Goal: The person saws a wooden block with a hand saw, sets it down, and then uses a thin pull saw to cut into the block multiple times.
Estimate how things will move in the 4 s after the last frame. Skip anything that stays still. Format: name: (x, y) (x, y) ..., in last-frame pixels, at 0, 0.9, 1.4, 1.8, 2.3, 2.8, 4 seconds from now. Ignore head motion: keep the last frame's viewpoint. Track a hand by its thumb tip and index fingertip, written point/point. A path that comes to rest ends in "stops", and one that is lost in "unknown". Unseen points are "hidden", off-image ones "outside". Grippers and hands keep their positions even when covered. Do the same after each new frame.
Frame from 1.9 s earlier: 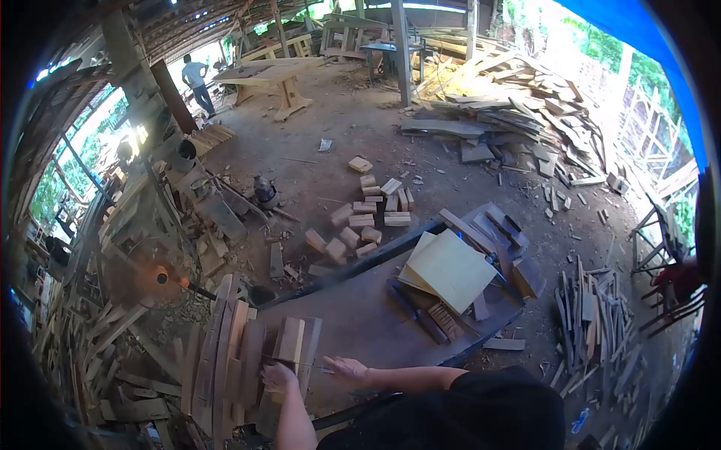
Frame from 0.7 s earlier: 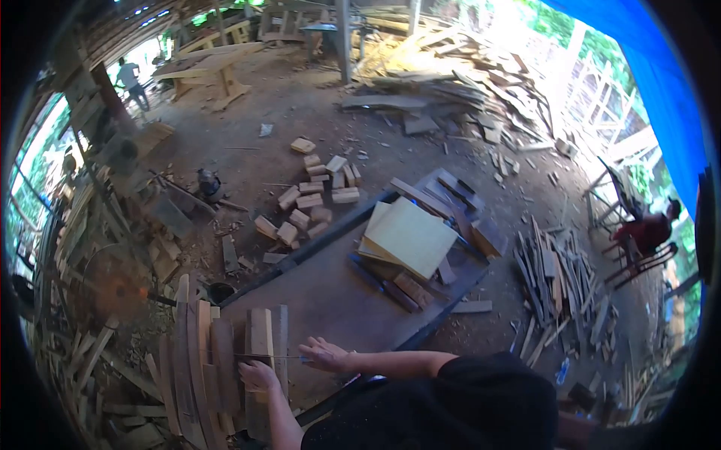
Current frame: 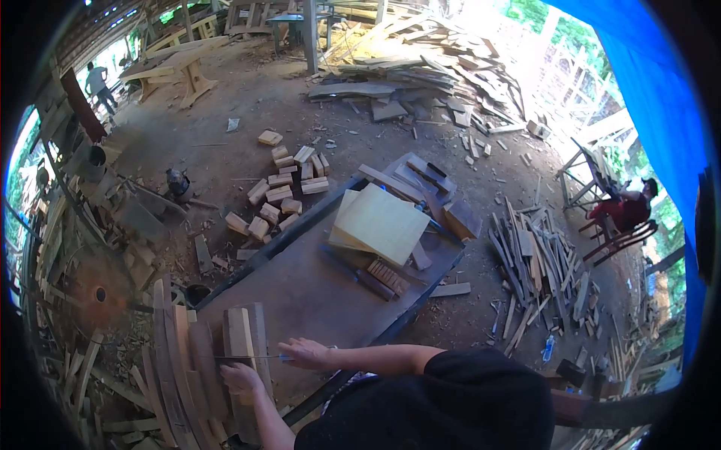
hand saw with black handle: (261, 357) (263, 359) (245, 359) (249, 358) (273, 353) (286, 350) (253, 356)
right hand: (289, 361)/(286, 350) (293, 364)/(288, 354) (286, 363)/(285, 354) (285, 360)/(292, 357) (306, 349)/(319, 345) (314, 344)/(328, 341) (275, 355)/(288, 350)

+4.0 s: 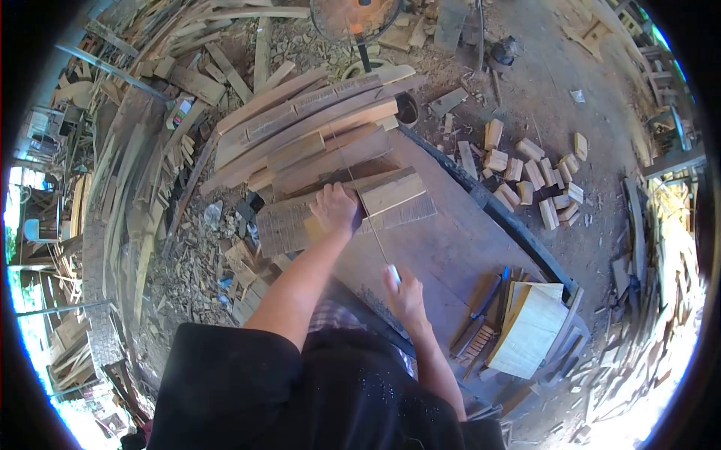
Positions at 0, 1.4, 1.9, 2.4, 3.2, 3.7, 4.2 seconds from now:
hand saw with black handle: (375, 236) (377, 239) (382, 260) (398, 272) (471, 251) (458, 250) (459, 260)
pale wooden block with saw cut: (364, 204) (366, 203) (371, 213) (370, 218) (371, 217) (376, 211) (373, 208)
left hand: (346, 188)/(340, 191) (350, 194)/(342, 193) (354, 200)/(348, 202) (350, 201)/(348, 203) (352, 202)/(349, 199) (358, 202)/(353, 204) (354, 203)/(346, 201)
right hand: (386, 271)/(394, 278) (389, 278)/(397, 286) (385, 291)/(395, 297) (404, 323)/(411, 333) (433, 302)/(452, 305) (434, 305)/(458, 301) (524, 309)/(520, 309)

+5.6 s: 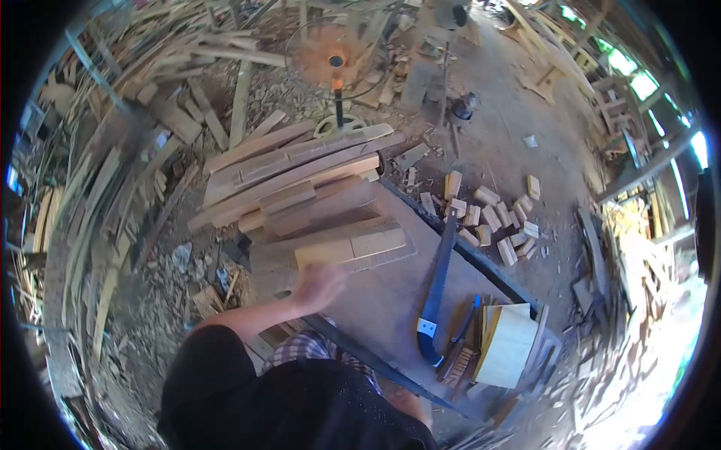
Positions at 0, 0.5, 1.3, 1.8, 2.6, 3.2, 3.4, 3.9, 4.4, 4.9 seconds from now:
left hand: (341, 291)/(340, 278) (281, 348)/(279, 344) (286, 315)/(271, 309) (288, 304)/(287, 303) (288, 332)/(297, 314) (304, 356)/(314, 352) (305, 347)/(313, 342) (301, 357)/(314, 346) (294, 359)/(307, 348) (300, 367)/(304, 363)
right hand: (390, 398)/(393, 393) (362, 399)/(359, 399) (345, 358)/(354, 355) (362, 372)/(362, 372) outside (328, 399)/(335, 399) (320, 405)/(326, 403) (323, 392)/(325, 391) (324, 391)/(327, 390) (342, 392)/(349, 391)

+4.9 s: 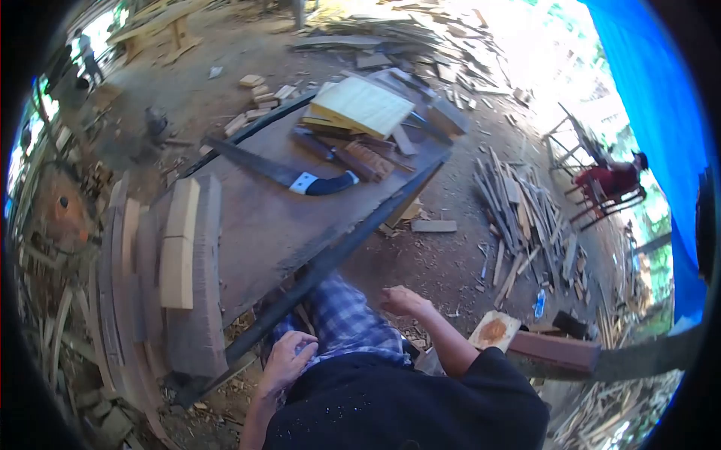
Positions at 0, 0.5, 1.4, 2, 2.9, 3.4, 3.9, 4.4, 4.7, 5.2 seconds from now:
left hand: (316, 347)/(313, 342) (319, 372)/(311, 367) outside (189, 253)/(161, 238) (190, 246)/(159, 248) (203, 280)/(153, 259) (219, 350)/(166, 337) (209, 353)/(155, 332) (190, 317)/(137, 303) (193, 248)/(159, 234)
right hand: (380, 304)/(381, 296) (301, 202)/(303, 181) (295, 201)/(307, 183) (287, 197)/(307, 178) (289, 195)/(309, 179) stops

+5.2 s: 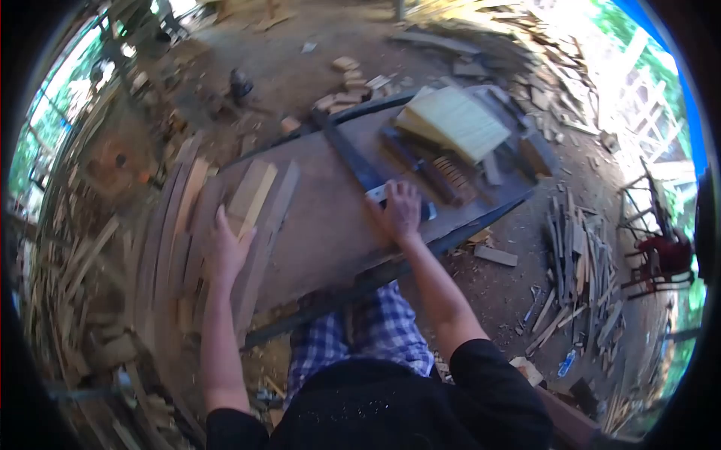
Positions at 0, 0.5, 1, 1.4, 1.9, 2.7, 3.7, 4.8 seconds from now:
right hand: (373, 200)/(390, 184) (284, 322)/(265, 309) (315, 184)/(312, 168) (295, 240)/(285, 229) (306, 193)/(318, 163) (286, 115)/(286, 120) (374, 207)/(394, 188) (375, 287)/(377, 284)

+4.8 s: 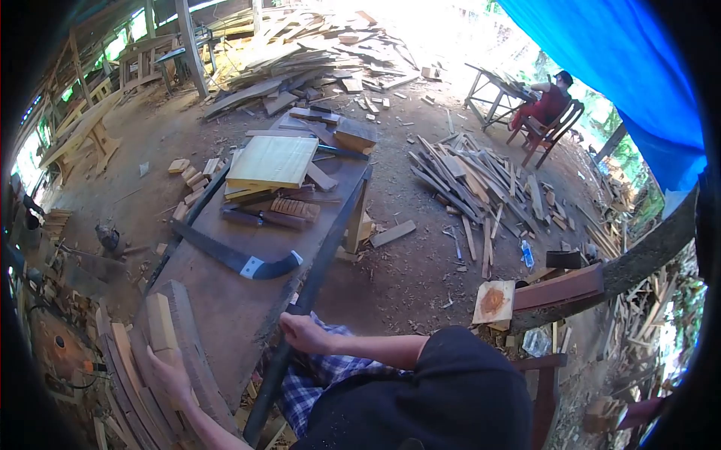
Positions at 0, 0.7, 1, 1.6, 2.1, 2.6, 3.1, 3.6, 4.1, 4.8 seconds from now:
hand saw with black handle: (229, 256) (229, 256) (229, 256) (229, 256) (222, 254) (222, 244) (199, 292) (202, 335) (198, 336) (203, 340)
pale wooden block with saw cut: (166, 346) (182, 346) (174, 343) (164, 332) (157, 328) (162, 328) stops
left hand: (173, 354)/(146, 346) (209, 347)/(165, 339) (192, 348)/(156, 337) (184, 342)/(152, 332) (166, 331)/(146, 331) (159, 332)/(144, 336) (148, 334)/(152, 336) (146, 336)/(154, 340) (150, 338)/(155, 342) (152, 340)/(156, 344)
right hand: (288, 332)/(286, 328) (254, 367)/(248, 347) (219, 367)/(208, 329) (225, 304)/(230, 300) (252, 285)/(253, 258) (238, 266)/(252, 267) (246, 338)/(248, 330) (247, 359)/(242, 345) (238, 356)/(240, 344) (229, 354)/(228, 341)

